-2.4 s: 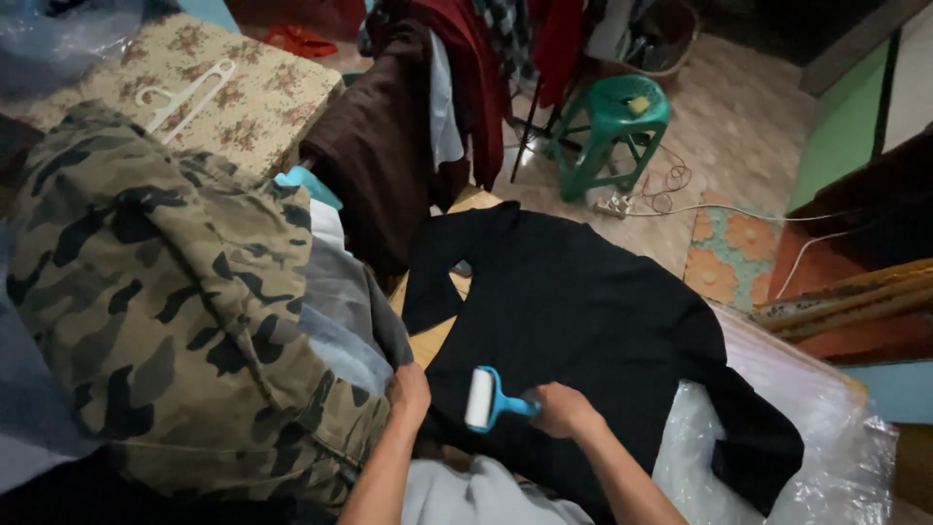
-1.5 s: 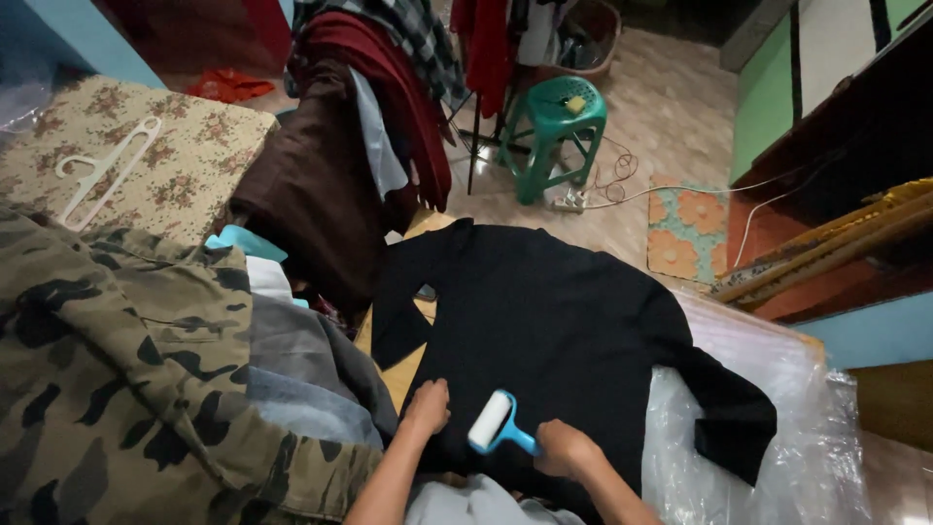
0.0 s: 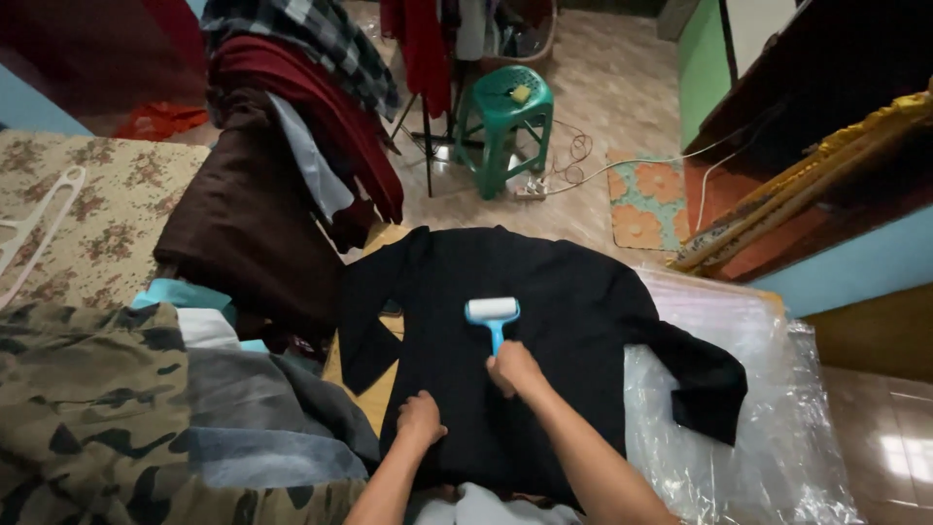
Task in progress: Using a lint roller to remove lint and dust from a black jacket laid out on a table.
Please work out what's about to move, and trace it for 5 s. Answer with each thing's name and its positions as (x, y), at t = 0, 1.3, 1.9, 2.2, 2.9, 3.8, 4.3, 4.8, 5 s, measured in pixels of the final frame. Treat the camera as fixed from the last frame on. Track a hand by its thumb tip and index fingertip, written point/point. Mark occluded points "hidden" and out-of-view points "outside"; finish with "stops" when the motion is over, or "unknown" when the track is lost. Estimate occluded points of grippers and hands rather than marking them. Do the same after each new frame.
blue and white lint roller: (494, 319) (534, 358) (559, 318) (565, 330) (592, 334) (591, 397) (578, 382) (553, 380) (550, 343)
left hand: (447, 430)/(421, 400) (485, 428)/(468, 402) (486, 429)/(472, 405) (483, 428)/(469, 402) (511, 437)/(503, 410) (510, 436)/(504, 409) (510, 431)/(500, 408) (494, 422)/(483, 401) (494, 422)/(484, 408)
right hand: (492, 359)/(504, 368) (527, 400)/(539, 415) (550, 352)/(565, 367) (554, 366)/(570, 373) (588, 373)/(602, 377) (594, 440)/(600, 454) (574, 424)/(583, 439) (548, 419)/(555, 435) (537, 381)/(551, 390)

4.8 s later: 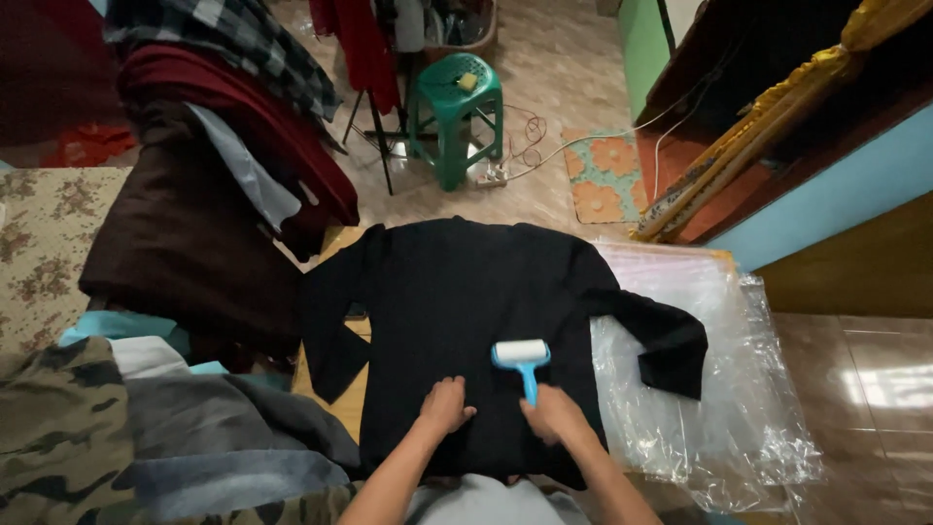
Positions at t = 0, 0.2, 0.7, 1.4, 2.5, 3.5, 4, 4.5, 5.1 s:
blue and white lint roller: (523, 360) (518, 325) (514, 421) (504, 393) (546, 430) (560, 375) (572, 454) (550, 324) (543, 322)
left hand: (474, 410)/(460, 390) (473, 410)/(462, 397) (475, 410)/(461, 399) (472, 409)/(461, 400) (473, 410)/(462, 400) (481, 417)/(460, 384) (481, 419)/(458, 388) (481, 420)/(459, 388) (489, 421)/(462, 390)
right hand: (522, 399)/(531, 414) (509, 363)/(525, 370) (523, 474)/(538, 484) (505, 425)/(519, 425) (552, 466)/(566, 467) (564, 416)/(572, 423) (585, 511)/(597, 502) (548, 353)/(563, 357) (539, 374)/(548, 336)

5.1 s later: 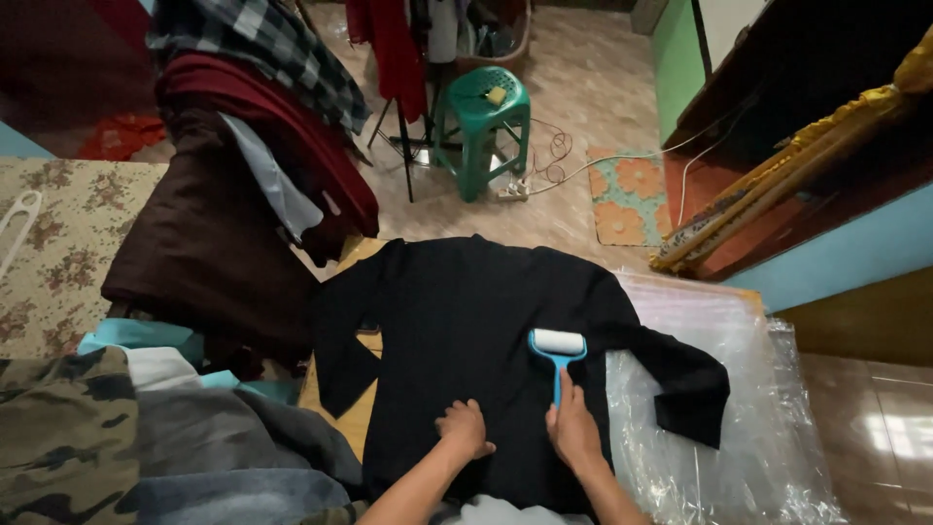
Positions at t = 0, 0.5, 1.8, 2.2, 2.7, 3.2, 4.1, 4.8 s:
blue and white lint roller: (558, 353) (556, 282) (515, 301) (470, 386) (456, 283) (440, 395) (450, 432) (525, 418)
left hand: (496, 450)/(470, 415) (494, 450)/(468, 411) (486, 447)/(470, 410) (474, 439)/(470, 410) (475, 455)/(469, 418) (411, 413)/(397, 398) (409, 409)/(393, 391) (476, 448)/(471, 384)
right hand: (550, 407)/(563, 369) (547, 322)/(561, 291) (507, 345)/(519, 306) (468, 447)/(472, 393) (455, 326)/(460, 288) (445, 457)/(446, 400) (469, 500)/(458, 439) (520, 475)/(525, 428)

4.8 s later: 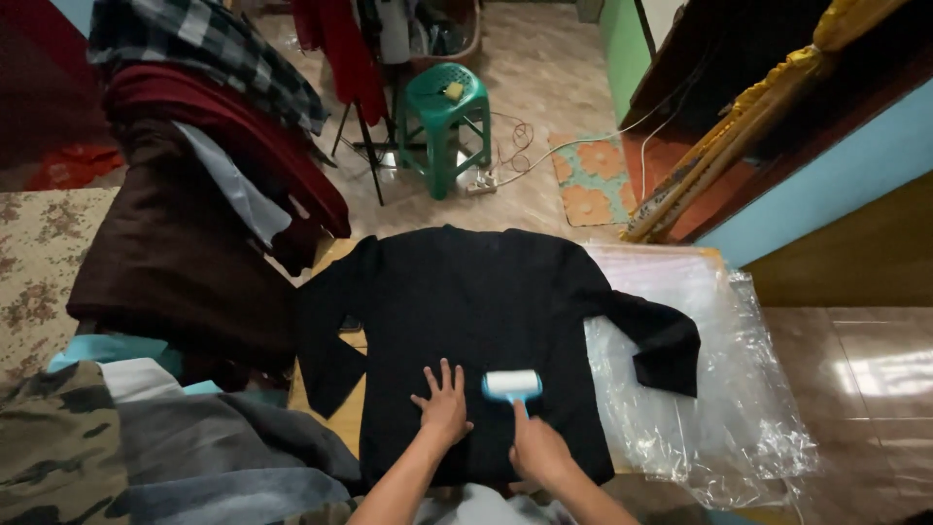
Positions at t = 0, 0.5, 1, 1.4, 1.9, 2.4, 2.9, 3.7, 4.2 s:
blue and white lint roller: (513, 391) (528, 341) (607, 288) (725, 375) (719, 384) stops
left hand: (470, 428)/(458, 368) (472, 428)/(457, 367) (470, 419)/(456, 369) (544, 410)/(545, 369) (620, 410)/(630, 379) (606, 386)/(604, 359) (555, 336)/(545, 329) (491, 346)/(496, 343) (451, 294)/(453, 287)
right hand: (515, 446)/(515, 402) (525, 394)/(531, 352) (601, 346)/(619, 303) (690, 406)/(722, 391) (661, 383)/(677, 381) (650, 353)/(658, 356) (592, 326)/(598, 327) (537, 381)/(541, 371) (533, 374)/(535, 352)

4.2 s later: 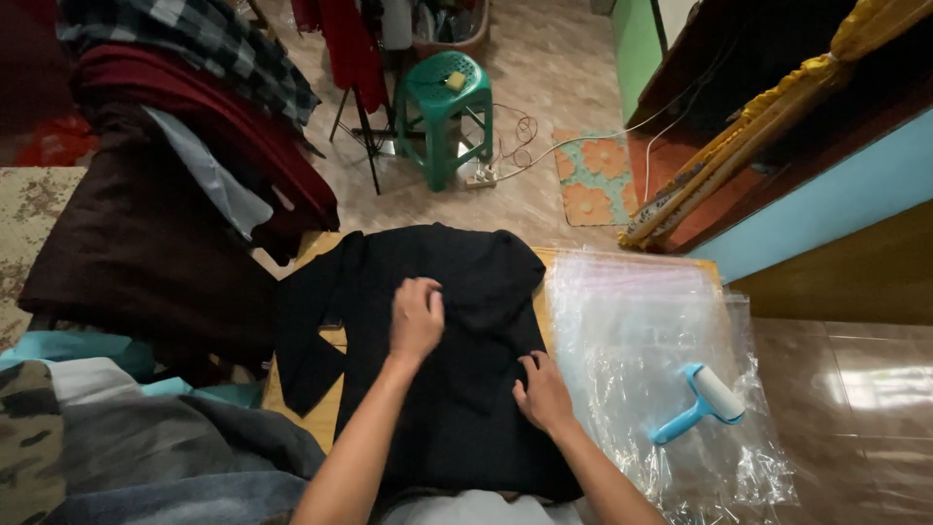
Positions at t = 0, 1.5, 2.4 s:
black long-sleeved jacket: (443, 357) (428, 356) (421, 353)
left hand: (435, 296)/(438, 289) (520, 430)/(486, 412) (486, 519)/(450, 506)
right hand: (516, 380)/(521, 358) (526, 298)/(516, 271) (488, 253)/(487, 233)

